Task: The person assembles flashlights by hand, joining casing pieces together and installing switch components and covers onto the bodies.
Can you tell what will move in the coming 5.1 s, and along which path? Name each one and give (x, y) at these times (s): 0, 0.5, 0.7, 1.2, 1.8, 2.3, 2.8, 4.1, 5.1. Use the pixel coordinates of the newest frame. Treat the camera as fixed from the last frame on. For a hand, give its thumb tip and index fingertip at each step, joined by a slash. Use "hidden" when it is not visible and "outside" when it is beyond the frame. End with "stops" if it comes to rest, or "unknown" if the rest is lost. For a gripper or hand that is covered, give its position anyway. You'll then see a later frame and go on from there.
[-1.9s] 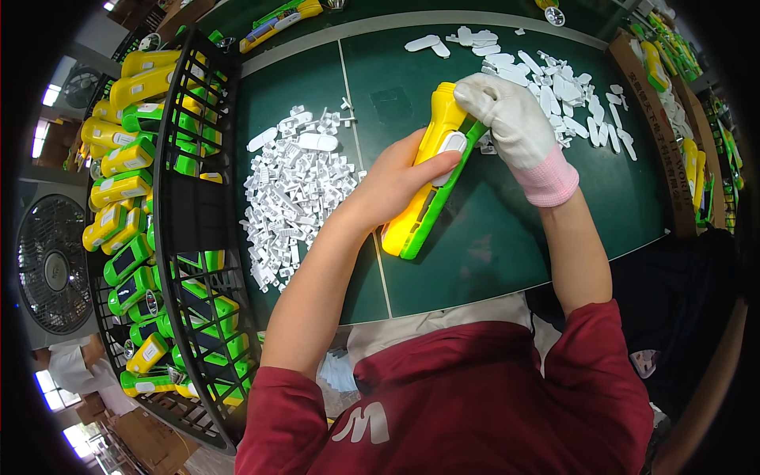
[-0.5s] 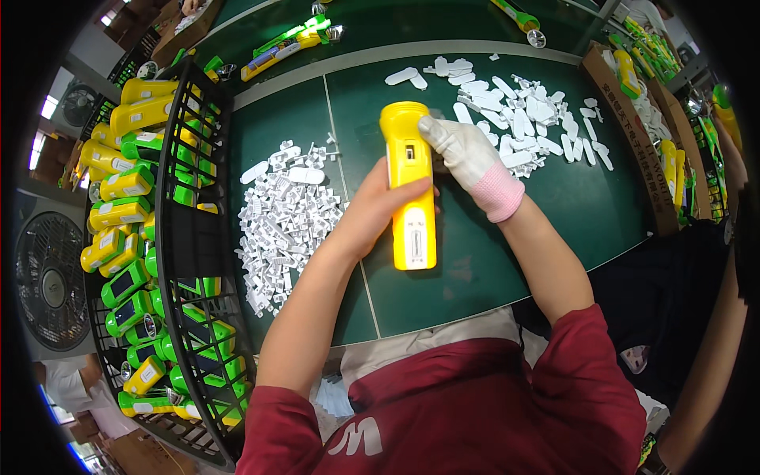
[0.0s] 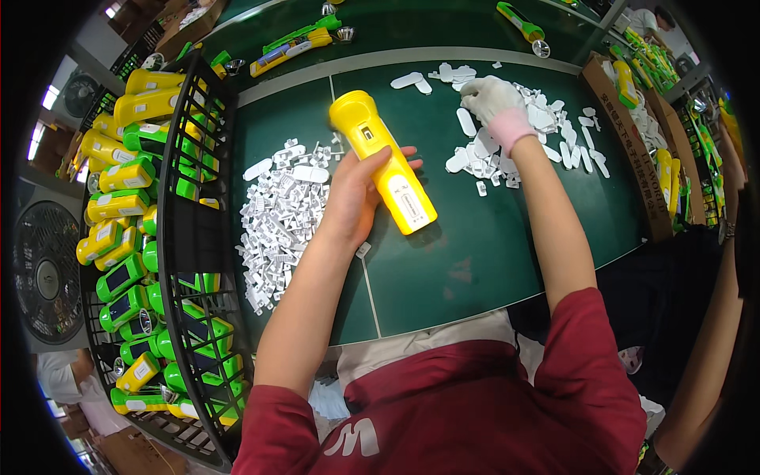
yellow and green flashlight: (382, 163) (390, 163) (392, 166) (399, 168) (406, 170) (410, 171) (420, 174) (413, 178) (392, 161)
small white switch piece: hidden hidden (453, 85) (437, 110) (412, 147) (414, 139) hidden hidden hidden
left hand: (387, 148)/(389, 141) (400, 151)/(400, 142) (408, 156)/(403, 144) unknown
right hand: (471, 97)/(468, 93) (470, 94)/(472, 88) (460, 94)/(462, 92) (451, 137)/(452, 134) (411, 141)/(407, 141) (415, 143)/(421, 136) (426, 149)/(418, 117) (407, 137)/(396, 133) (442, 180)/(441, 183)

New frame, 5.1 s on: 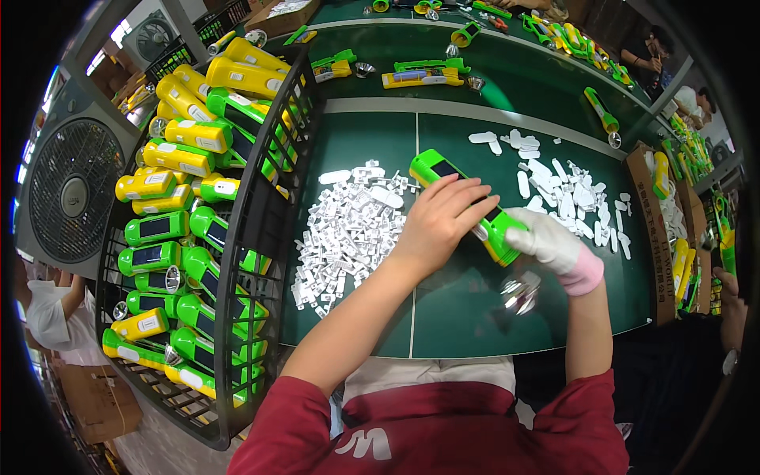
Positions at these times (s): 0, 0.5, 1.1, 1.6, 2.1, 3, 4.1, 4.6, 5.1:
yellow and green flashlight: (468, 207) (537, 87) (541, 80) stops
yellow and green flashlight: (424, 75) (424, 75) (424, 75) (417, 65) (411, 70) (481, 206) (473, 201) (476, 198) (476, 190)
left hand: (470, 213)/(494, 196) (484, 234)/(497, 211) (488, 268)/(497, 251) (491, 268)/(499, 254) (473, 208)/(483, 209) (462, 181)/(471, 169) (470, 188)/(462, 159) (477, 197)/(466, 158) (450, 178)/(463, 155)
right hand: (506, 233)/(500, 235) (542, 84)/(541, 94) (472, 55)/(481, 35) (450, 79)/(435, 53) (469, 82)/(459, 68) (491, 231)/(500, 178) (483, 212)/(496, 165) (483, 220)/(487, 170) (486, 218)/(507, 171)

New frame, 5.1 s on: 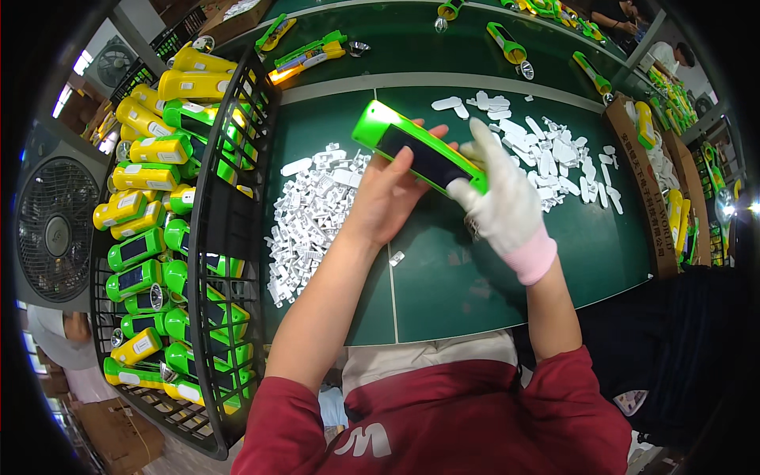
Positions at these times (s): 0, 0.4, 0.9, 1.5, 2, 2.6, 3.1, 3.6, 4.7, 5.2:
yellow and green flashlight: (422, 153) (416, 174) (418, 175) (466, 156) (404, 143) (426, 146) (434, 168) (446, 175) (452, 180) (462, 197)
white oval switch cover: hidden hidden hidden hidden hidden hidden (470, 152) (464, 159) (461, 168) (475, 188)
left hand: (405, 148)/(420, 123) (386, 152)/(416, 125) (400, 156)/(420, 131) (400, 142)/(461, 184) (391, 143)/(421, 144) (422, 159)/(438, 141) (449, 191)/(449, 166) (460, 195)/(459, 169) (471, 202)/(463, 174) (474, 200)/(466, 200)
right hand: (453, 185)/(469, 132) (440, 201)/(445, 179) (437, 209)/(448, 182) (499, 187)/(496, 161) (514, 137)/(511, 118) (485, 146)/(502, 152) (472, 146)/(457, 143) (469, 153)/(464, 153) (467, 160)/(488, 129) (488, 156)/(486, 140)

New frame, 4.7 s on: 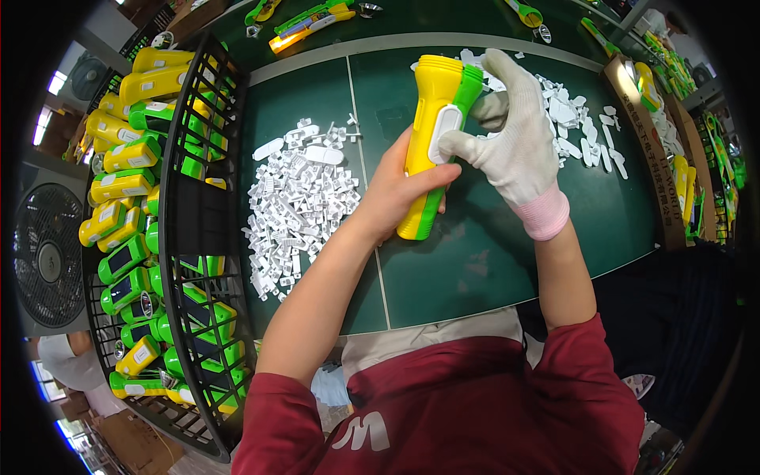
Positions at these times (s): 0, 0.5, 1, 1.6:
yellow and green flashlight: (436, 147) (449, 166) (446, 164) (458, 150)
white oval switch cover: (445, 133) (463, 154) (457, 149) (444, 132)
left hand: (459, 171)/(449, 139) (464, 169)/(455, 168) (458, 166)/(451, 168) (441, 180)/(427, 127)
right hand: (451, 123)/(474, 87) (475, 117)/(473, 100) (457, 115)/(468, 92) (467, 118)/(468, 96)

